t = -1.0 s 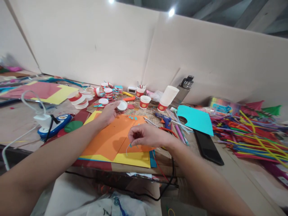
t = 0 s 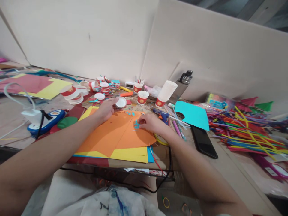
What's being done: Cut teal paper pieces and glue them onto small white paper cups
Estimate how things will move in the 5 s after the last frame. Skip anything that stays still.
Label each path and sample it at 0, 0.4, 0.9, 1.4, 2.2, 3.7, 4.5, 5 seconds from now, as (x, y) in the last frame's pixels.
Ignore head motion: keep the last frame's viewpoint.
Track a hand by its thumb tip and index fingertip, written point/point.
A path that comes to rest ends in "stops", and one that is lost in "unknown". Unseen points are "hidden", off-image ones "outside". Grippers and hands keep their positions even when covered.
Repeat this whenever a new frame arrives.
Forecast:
thin curved teal paper scrap: (136, 124) (136, 122) (136, 120) (116, 135) stops
V-shaped teal paper scrap: (137, 126) (139, 123) (138, 122) (137, 122) (141, 119) (136, 139) stops
small teal paper cutouts: (130, 113) (130, 113) (130, 113) (130, 113) (130, 113) (131, 113) (136, 115) (138, 119)
right hand: (141, 126)/(139, 124) (142, 122)/(141, 123) (141, 118)/(142, 118) (140, 122)/(138, 120) (143, 118)/(142, 120) (133, 114)/(127, 113) (137, 115)/(131, 116) (140, 122)/(137, 119)

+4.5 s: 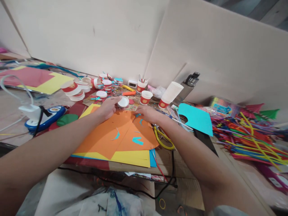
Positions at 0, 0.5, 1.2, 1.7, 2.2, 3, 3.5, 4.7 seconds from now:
small teal paper cutouts: (138, 116) (140, 120) (137, 121) (135, 121) (138, 123) (138, 121) (138, 122) (140, 123)
right hand: (140, 116)/(133, 116) (142, 123)/(139, 120) (143, 118)/(141, 118) (136, 124)/(137, 119) (136, 123)/(138, 123) (139, 122)/(139, 117) (140, 123)/(141, 123) (144, 123)/(141, 122)

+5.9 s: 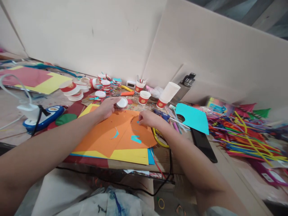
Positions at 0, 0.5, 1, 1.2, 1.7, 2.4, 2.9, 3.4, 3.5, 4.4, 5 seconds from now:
small white paper cup bottom: (122, 103) (122, 103) (122, 102) (122, 102) (122, 102) (120, 100) (119, 99) (120, 99) (120, 99) (128, 105) (128, 105)
left hand: (121, 98)/(125, 100) (122, 97)/(125, 100) (121, 98)/(124, 100) (121, 97)/(125, 100) (121, 97)/(125, 100) (119, 96)/(122, 97) (118, 95)/(122, 96) (117, 94)/(122, 95) (117, 94)/(122, 95) (126, 99)/(129, 101) (124, 102)/(129, 95)
right hand: (140, 124)/(140, 122) (141, 123)/(140, 122) (142, 124)/(140, 123) (136, 124)/(135, 124) (115, 142)/(117, 141) (118, 137)/(116, 138) (117, 139)/(114, 134) (117, 135)/(116, 137) (117, 133)/(115, 135) (128, 111)/(128, 99) (130, 111)/(129, 97)

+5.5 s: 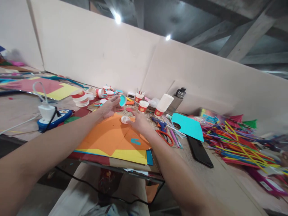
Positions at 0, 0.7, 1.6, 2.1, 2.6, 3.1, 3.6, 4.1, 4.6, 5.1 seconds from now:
shallow red paper cup base with teal lining: (122, 101) (127, 105) (122, 108) (126, 111) (138, 121) (119, 133) (139, 146) (139, 154) (129, 136) (130, 107)
scissors with yellow and red handles: (161, 134) (153, 131) (154, 120) (160, 115) (154, 116) (162, 115) (164, 113) (168, 112) (163, 113) (158, 119)
thin red paper strip: (157, 168) (157, 168) (159, 168) (160, 167) (157, 165) (108, 122) (149, 141) (141, 182) hidden hidden
left hand: (121, 98)/(123, 97) (126, 107)/(128, 98) (125, 106)/(126, 105) (130, 109)/(132, 109) (144, 122)/(147, 122) (123, 131)/(122, 133) (144, 149)/(148, 153) (141, 158)/(145, 166) (135, 139)/(136, 142) (134, 107)/(137, 102)
right hand: (128, 119)/(129, 111) (157, 136)/(155, 130) (155, 125)/(152, 118) (153, 117)/(158, 112) (145, 121)/(149, 113) (156, 114)/(156, 111) (157, 113)/(158, 109) (161, 112)/(162, 107) (156, 115)/(159, 105) (151, 121)/(149, 115)

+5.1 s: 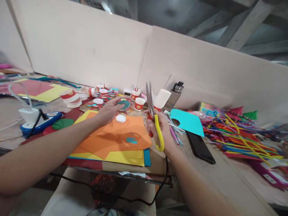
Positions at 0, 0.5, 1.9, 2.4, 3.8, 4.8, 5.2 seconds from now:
scissors with yellow and red handles: (153, 116) (142, 125) stops
left hand: (127, 105)/(131, 99) (121, 98)/(129, 96) (123, 100)/(132, 98) stops
right hand: (146, 119)/(144, 113) (137, 127)/(140, 132) (136, 128)/(139, 134) (137, 126)/(140, 135) (138, 126)/(140, 134) (137, 127)/(142, 136) (135, 128)/(139, 136)

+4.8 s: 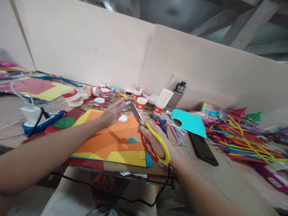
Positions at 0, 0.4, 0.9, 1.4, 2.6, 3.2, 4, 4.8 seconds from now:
shallow red paper cup base with teal lining: (126, 106) (126, 106) (126, 107) (126, 107) (124, 108) (123, 109) (121, 109) (121, 110)
left hand: (127, 101)/(135, 101) (126, 100)/(134, 100) (128, 104)/(135, 100) (129, 104)/(136, 101) (129, 105)/(130, 103) (130, 106)/(128, 107) (128, 106)/(126, 108) (128, 107)/(125, 111)
right hand: (139, 127)/(144, 136) (137, 129)/(141, 136) (137, 128)/(143, 138) (137, 128)/(144, 138) (144, 125)/(145, 130) (149, 126)/(144, 120) (151, 127)/(145, 121) (151, 128)/(145, 121)

